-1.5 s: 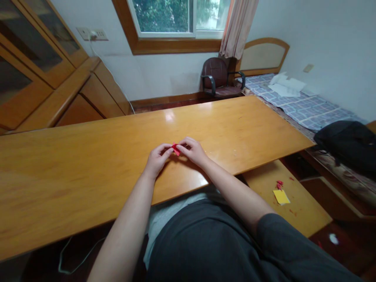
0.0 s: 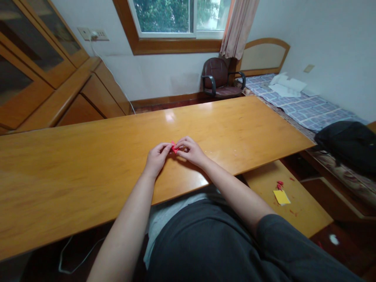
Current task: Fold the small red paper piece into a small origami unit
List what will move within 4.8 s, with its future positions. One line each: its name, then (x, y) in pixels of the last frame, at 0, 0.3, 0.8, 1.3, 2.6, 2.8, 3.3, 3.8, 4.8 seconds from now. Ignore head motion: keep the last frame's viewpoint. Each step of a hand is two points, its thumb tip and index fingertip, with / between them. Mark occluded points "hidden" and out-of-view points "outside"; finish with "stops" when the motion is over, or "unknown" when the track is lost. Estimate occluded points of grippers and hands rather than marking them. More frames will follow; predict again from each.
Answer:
left hand: (171, 147)/(173, 148) (173, 149)/(174, 145) (174, 150)/(176, 145) (174, 151)/(174, 146) (179, 153)/(177, 146) (177, 151)/(177, 146) (175, 149)/(176, 146) (175, 149)/(176, 147) (172, 148)/(172, 147)
right hand: (176, 152)/(175, 150) (178, 149)/(177, 149) (177, 150)/(177, 150) (176, 151)/(177, 150) (181, 147)/(182, 148) (180, 147)/(183, 147) (179, 148)/(181, 148) (179, 148)/(178, 144) (176, 154)/(175, 147)

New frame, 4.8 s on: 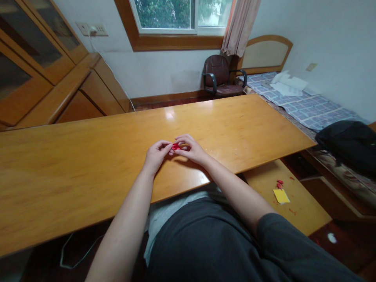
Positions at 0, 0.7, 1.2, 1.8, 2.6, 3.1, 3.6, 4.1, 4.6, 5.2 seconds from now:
left hand: (172, 146)/(172, 145) (174, 146)/(174, 147) (175, 147)/(175, 147) (179, 152)/(178, 146) (179, 152)/(177, 146) (177, 150)/(173, 145) (175, 147)/(174, 147) (176, 148)/(175, 148) stops
right hand: (176, 152)/(175, 145) (178, 148)/(177, 150) (180, 148)/(179, 140) (180, 148)/(181, 144) (182, 145)/(181, 143) (180, 149)/(181, 145) (180, 149)/(180, 147) stops

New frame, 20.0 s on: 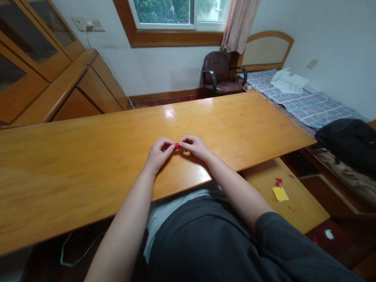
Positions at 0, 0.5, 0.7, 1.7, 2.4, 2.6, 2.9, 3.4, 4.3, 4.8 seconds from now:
left hand: (175, 146)/(174, 146) (174, 145)/(172, 145) (174, 146)/(172, 145) (174, 146)/(172, 143) (172, 145)/(168, 141) (173, 146)/(169, 139) (174, 147)/(172, 142) (175, 148)/(173, 144) (173, 146)/(173, 147) (174, 146)/(173, 149)

